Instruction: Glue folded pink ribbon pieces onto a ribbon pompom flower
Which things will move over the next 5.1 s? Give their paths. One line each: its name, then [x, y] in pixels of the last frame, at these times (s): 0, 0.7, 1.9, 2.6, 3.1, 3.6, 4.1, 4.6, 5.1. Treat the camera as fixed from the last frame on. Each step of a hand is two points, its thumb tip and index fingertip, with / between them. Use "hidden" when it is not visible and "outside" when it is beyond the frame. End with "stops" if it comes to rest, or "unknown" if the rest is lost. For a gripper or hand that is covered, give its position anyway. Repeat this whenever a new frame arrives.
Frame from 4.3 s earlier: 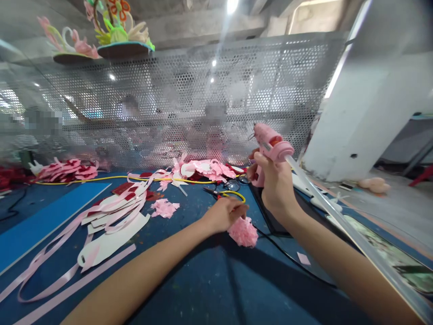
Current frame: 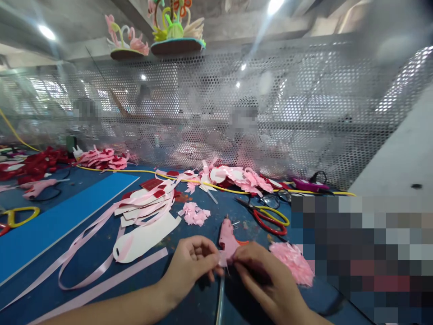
small folded pink ribbon piece: [223, 261] [228, 273] [229, 272] [230, 274] [230, 275] [230, 280] hidden hidden hidden
left hand: [222, 254]/[217, 255] [232, 275]/[225, 270] [224, 278]/[232, 282] [222, 274]/[230, 277] [222, 277]/[230, 282] [222, 281]/[223, 279] [218, 288]/[217, 288] [221, 288]/[211, 274] [230, 284]/[236, 274]
right hand: [242, 263]/[237, 263] [237, 279]/[229, 281] [239, 277]/[236, 279] [240, 279]/[242, 284] [241, 281]/[241, 286] [239, 283]/[239, 299] [239, 287]/[241, 301] [236, 295]/[227, 290] [236, 274]/[236, 279]

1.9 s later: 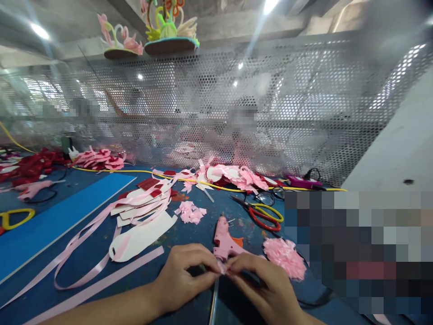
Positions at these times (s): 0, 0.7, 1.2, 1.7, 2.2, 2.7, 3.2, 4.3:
left hand: [218, 273]/[225, 277] [215, 269]/[223, 271] [215, 272]/[223, 277] [216, 276]/[217, 274] [212, 283]/[211, 283] [215, 283]/[205, 269] [224, 279]/[230, 269] [214, 258]/[215, 248]
right hand: [232, 271]/[229, 273] [233, 273]/[234, 278] [234, 275]/[234, 279] [233, 277]/[232, 292] [232, 281]/[234, 295] [228, 288]/[220, 284] [230, 269]/[229, 274] [241, 254]/[237, 257]

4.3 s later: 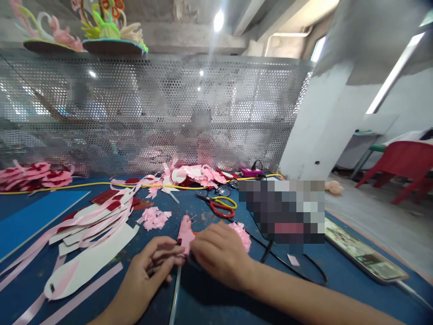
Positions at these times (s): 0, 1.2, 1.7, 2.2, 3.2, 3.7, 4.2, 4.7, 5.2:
pink hot glue gun: [186, 234] [186, 234] [188, 236] [195, 234] [195, 234] [190, 241] [190, 240] [191, 239] [200, 234]
left hand: [173, 254]/[175, 245] [143, 218]/[143, 214] [154, 223]/[150, 218] [152, 221]/[148, 215] [154, 222]/[156, 229] [154, 223]/[155, 222] [153, 222]/[154, 218] stops
right hand: [195, 243]/[193, 246] [246, 205]/[247, 221] [196, 245]/[192, 227] [205, 248]/[200, 225] [203, 246]/[199, 227] [201, 252]/[192, 235] [200, 249]/[193, 235] [200, 249]/[192, 234] [201, 242]/[190, 226]

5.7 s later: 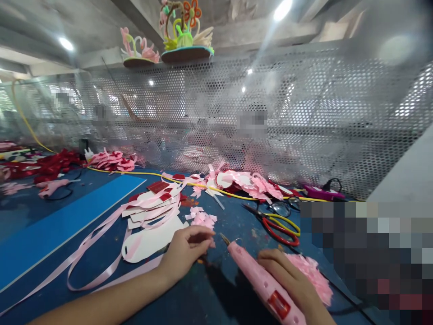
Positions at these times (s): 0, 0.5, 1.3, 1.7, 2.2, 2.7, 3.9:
pink hot glue gun: [264, 283] [258, 279] [257, 278] [255, 280] [252, 285] [251, 287] [248, 289]
left hand: [210, 242]/[214, 235] [209, 236]/[201, 220] [206, 231]/[198, 217] [208, 233]/[199, 217] [210, 237]/[201, 216] [209, 237]/[201, 217] [211, 240]/[203, 221]
right hand: [263, 285]/[249, 266] [258, 276]/[242, 264] [257, 275]/[243, 265] [255, 279]/[242, 268] [253, 283]/[245, 279] [251, 284]/[253, 289] [253, 284]/[257, 297]

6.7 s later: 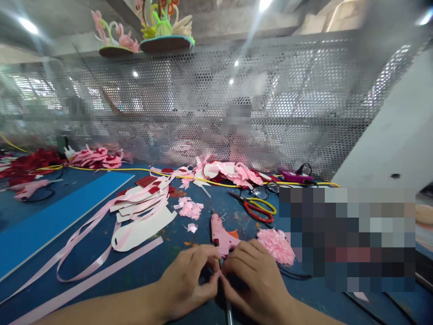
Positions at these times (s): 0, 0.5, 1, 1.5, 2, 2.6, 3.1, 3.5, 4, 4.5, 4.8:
small folded pink ribbon piece: [221, 269] [221, 263] hidden hidden hidden [207, 276] [211, 292] [208, 283] [204, 272] [200, 262] hidden
left hand: [212, 271]/[219, 266] [214, 269]/[219, 257] [211, 276]/[221, 276] [220, 275]/[234, 263] [222, 273]/[225, 271] [217, 267]/[213, 280] [218, 283]/[210, 291] [208, 285]/[198, 282] [212, 296]/[188, 293] [206, 260]/[196, 247] [201, 255]/[203, 256]
right hand: [225, 268]/[225, 273] [227, 262]/[226, 269] [226, 276]/[225, 286] [225, 257]/[233, 268] [223, 259]/[238, 271] [237, 246]/[248, 270] [237, 240]/[238, 253] [236, 250]/[225, 231] [238, 252]/[229, 232] stops

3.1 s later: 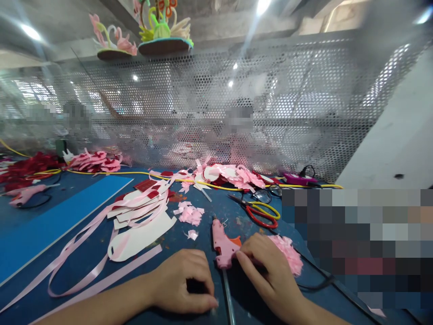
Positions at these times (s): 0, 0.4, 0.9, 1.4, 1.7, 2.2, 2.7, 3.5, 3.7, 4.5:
pink hot glue gun: [225, 246] [224, 244] [228, 248] [230, 249] [230, 249] [230, 250] [227, 255] [226, 253] [227, 251] [223, 255]
small folded pink ribbon piece: [213, 309] [209, 298] [205, 286] [201, 274] hidden hidden hidden hidden hidden hidden
left hand: [220, 299]/[211, 308] [210, 300]/[199, 297] [214, 313]/[188, 310] [206, 271]/[196, 257] [201, 266]/[203, 267] [211, 276]/[220, 278] [218, 261]/[214, 257] [216, 259]/[215, 264] [213, 261]/[215, 270] [202, 246]/[196, 251]
right hand: [240, 250]/[241, 263] [238, 259]/[227, 238] [240, 261]/[231, 240] [239, 260]/[231, 241] [240, 260]/[231, 241] [240, 261]/[232, 242] [233, 266]/[226, 244] [236, 265]/[226, 243] [236, 263]/[227, 242] [233, 244]/[221, 239]

